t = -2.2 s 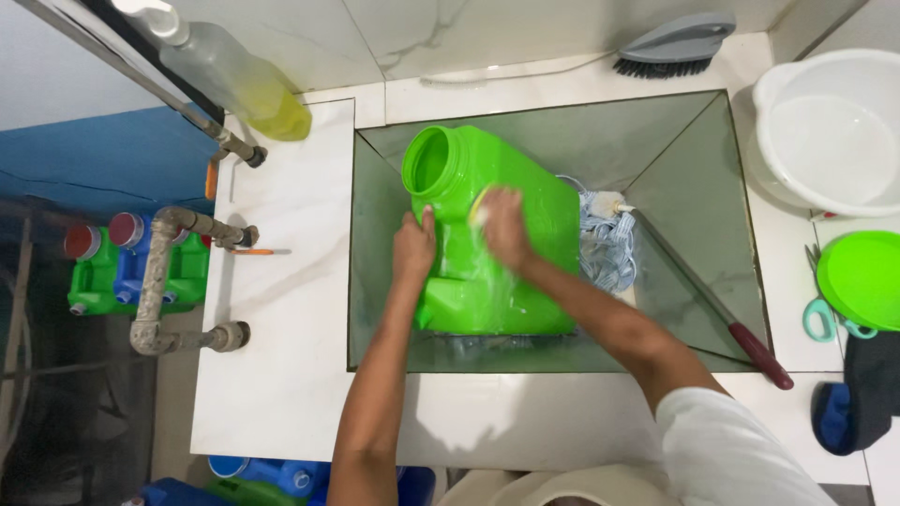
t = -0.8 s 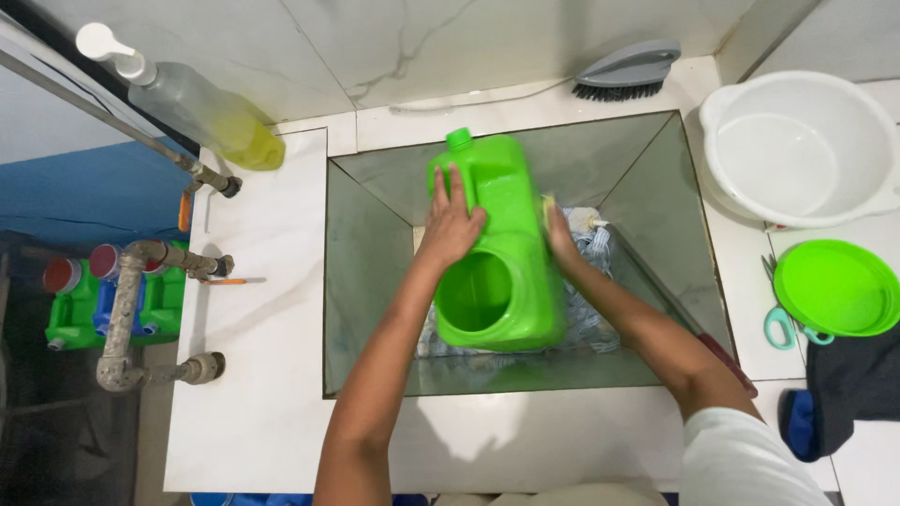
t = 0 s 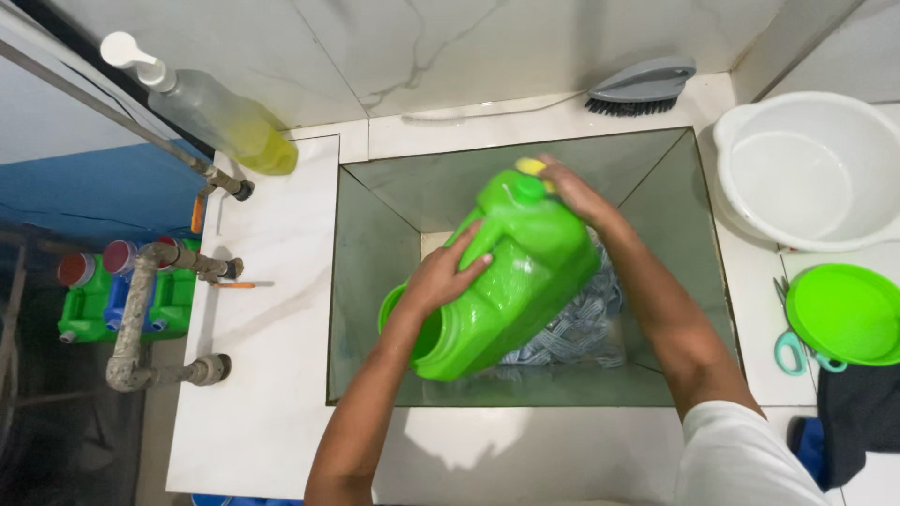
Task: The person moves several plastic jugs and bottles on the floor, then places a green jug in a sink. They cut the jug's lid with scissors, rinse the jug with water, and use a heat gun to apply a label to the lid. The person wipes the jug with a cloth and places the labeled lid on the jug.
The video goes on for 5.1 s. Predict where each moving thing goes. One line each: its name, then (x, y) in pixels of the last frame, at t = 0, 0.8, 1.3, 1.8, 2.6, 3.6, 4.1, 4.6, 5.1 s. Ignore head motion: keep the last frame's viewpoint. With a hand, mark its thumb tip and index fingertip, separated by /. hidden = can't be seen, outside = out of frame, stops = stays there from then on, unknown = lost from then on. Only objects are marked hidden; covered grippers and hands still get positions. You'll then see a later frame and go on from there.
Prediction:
large green plastic jug: (499, 277) (493, 277) (506, 272) (527, 257) (540, 254) (529, 262) (505, 257) (484, 267) (500, 249)
yellow sponge: (533, 170) (533, 169) (502, 234) (616, 171) (625, 159) (643, 143) (776, 171) stops
left hand: (490, 259)/(481, 216) (444, 225)/(424, 206) (474, 218)/(468, 196) (516, 202)/(509, 227) (239, 173)/(223, 181) (519, 248)/(500, 226) (474, 219)/(451, 219) (436, 236)/(419, 237) (480, 198)/(462, 173)
right hand: (537, 175)/(523, 171) (531, 191)/(530, 187) (506, 239)/(492, 224) (595, 186)/(622, 167) (626, 166)/(637, 144) (650, 135)/(661, 129) (470, 120)/(468, 118) (450, 145)/(447, 152) (451, 134)/(446, 150)

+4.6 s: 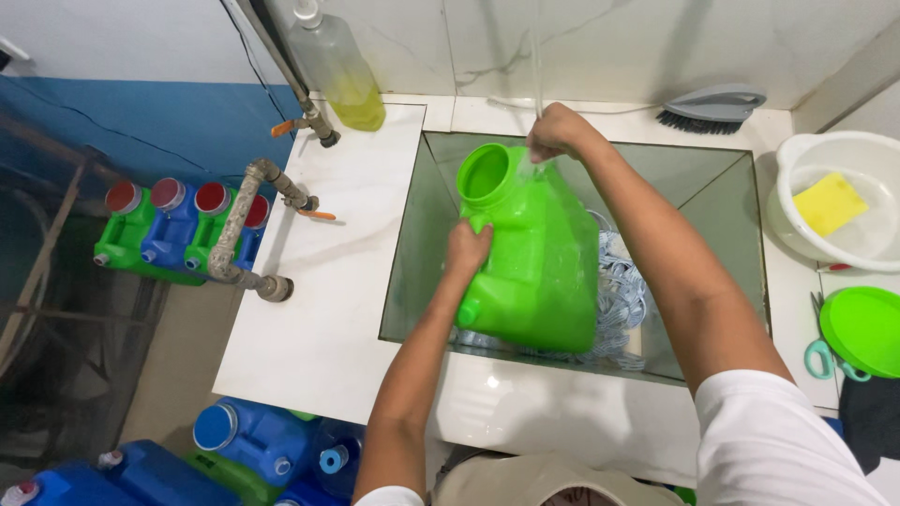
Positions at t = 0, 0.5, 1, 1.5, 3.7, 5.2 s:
large green plastic jug: (532, 256) (553, 240) (567, 246) (550, 246) (450, 108) (415, 98)
left hand: (494, 219)/(476, 218) (543, 190)/(531, 165) (554, 194)/(557, 164) (524, 210)/(507, 192) (372, 235)/(400, 229) (275, 243)/(315, 229)
right hand: (527, 137)/(523, 143) (531, 127)/(523, 140) (528, 126)/(521, 136) (523, 129)/(524, 138) outside unknown

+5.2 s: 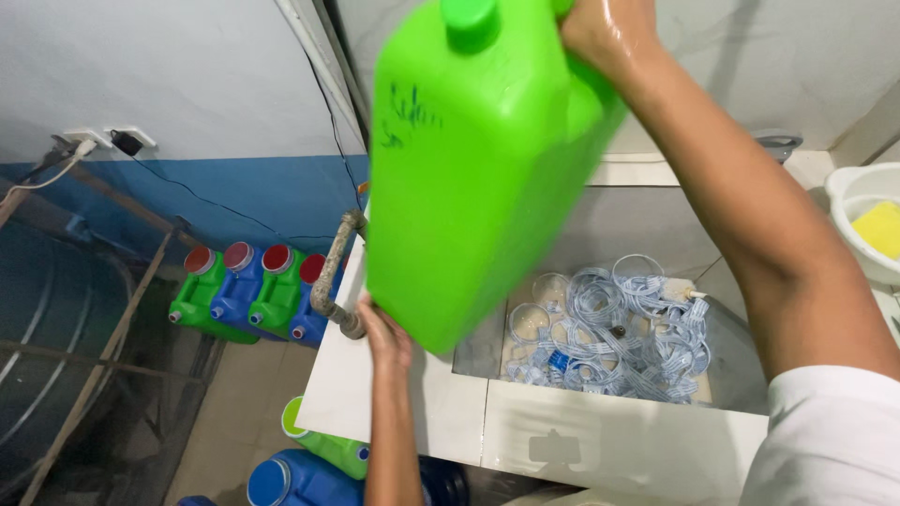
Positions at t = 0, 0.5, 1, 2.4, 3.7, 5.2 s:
large green plastic jug: (478, 162) (479, 167) (486, 188) (633, 274) (623, 283) (468, 154)
left hand: (355, 289)/(387, 277) (360, 290)/(387, 283) (365, 301)/(383, 292) (610, 256)/(586, 239) (603, 247)/(582, 229) (355, 293)/(372, 276)

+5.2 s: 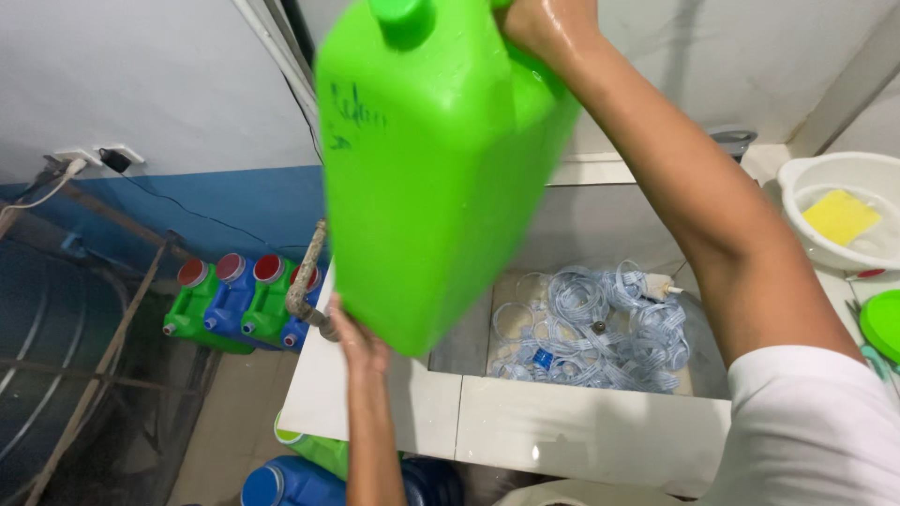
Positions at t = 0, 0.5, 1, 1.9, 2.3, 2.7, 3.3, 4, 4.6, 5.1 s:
large green plastic jug: (436, 162) (435, 166) (467, 184) (689, 214) (714, 207) (706, 224) (699, 233) (712, 220) (674, 205) (726, 183)
thin orange valve lever: hidden hidden hidden (372, 258) (353, 255) (349, 255) (354, 256) (373, 260) (390, 263) (390, 263)
left hand: (328, 300)/(348, 284) (315, 299)/(334, 285) (339, 297)/(365, 287) (359, 227)/(362, 231) (339, 226)/(341, 228) (352, 238)/(332, 233) (357, 243)/(335, 234) (391, 241)/(360, 231) (570, 270)/(555, 241) (643, 287)/(638, 250)

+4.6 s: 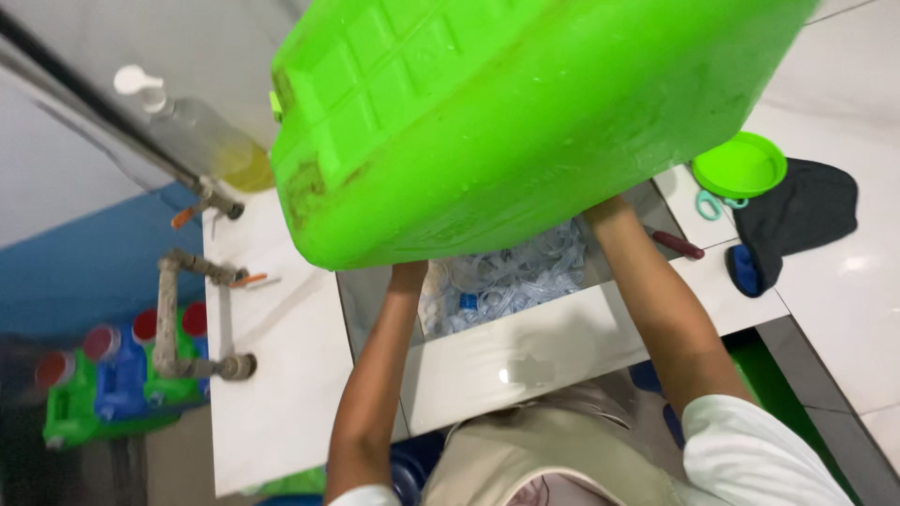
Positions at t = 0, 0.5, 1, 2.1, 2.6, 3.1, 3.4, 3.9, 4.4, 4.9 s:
large green plastic jug: (520, 119) (559, 88) outside outside outside outside stops
round green lid: (740, 164) (740, 164) (740, 164) (740, 164) (740, 164) (721, 153) (748, 154) (432, 170) (434, 149) (436, 129)
left hand: (446, 214)/(425, 190) (508, 209)/(492, 175) (717, 197)/(682, 120) outside outside/(894, 291) (718, 182)/(719, 175) (707, 203)/(715, 199) (431, 176)/(431, 177) (427, 132)/(431, 117) (236, 203)/(210, 196)
right hand: (564, 123)/(544, 113) (676, 132)/(653, 117) outside/(882, 169) outside outside outside (852, 294)/(851, 288) (418, 98)/(413, 100) (429, 115)/(418, 115) (459, 164)/(443, 157)

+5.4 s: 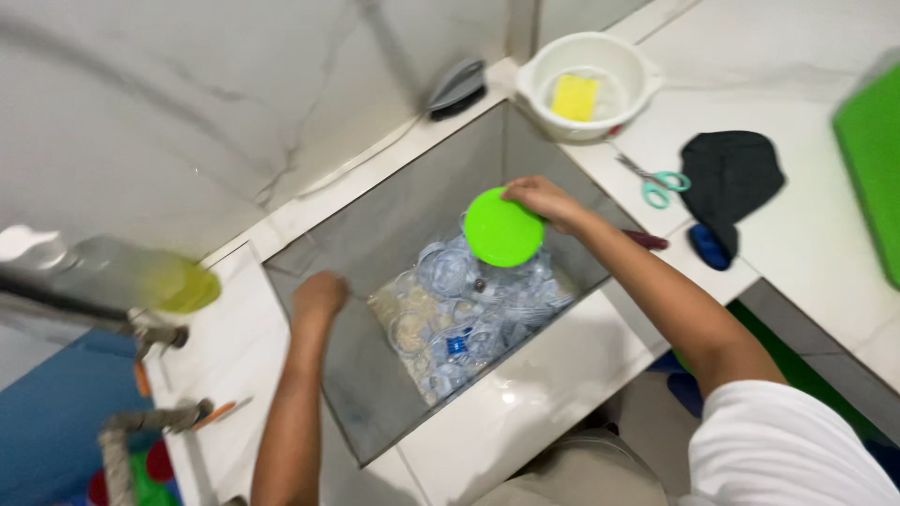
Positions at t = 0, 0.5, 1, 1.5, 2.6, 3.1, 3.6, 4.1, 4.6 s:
round green lid: (503, 226) outside outside outside outside stops
left hand: (335, 282)/(331, 287) (792, 201)/(795, 195) outside outside outside outside outside outside outside
right hand: (505, 196)/(501, 200) outside outside outside outside unknown

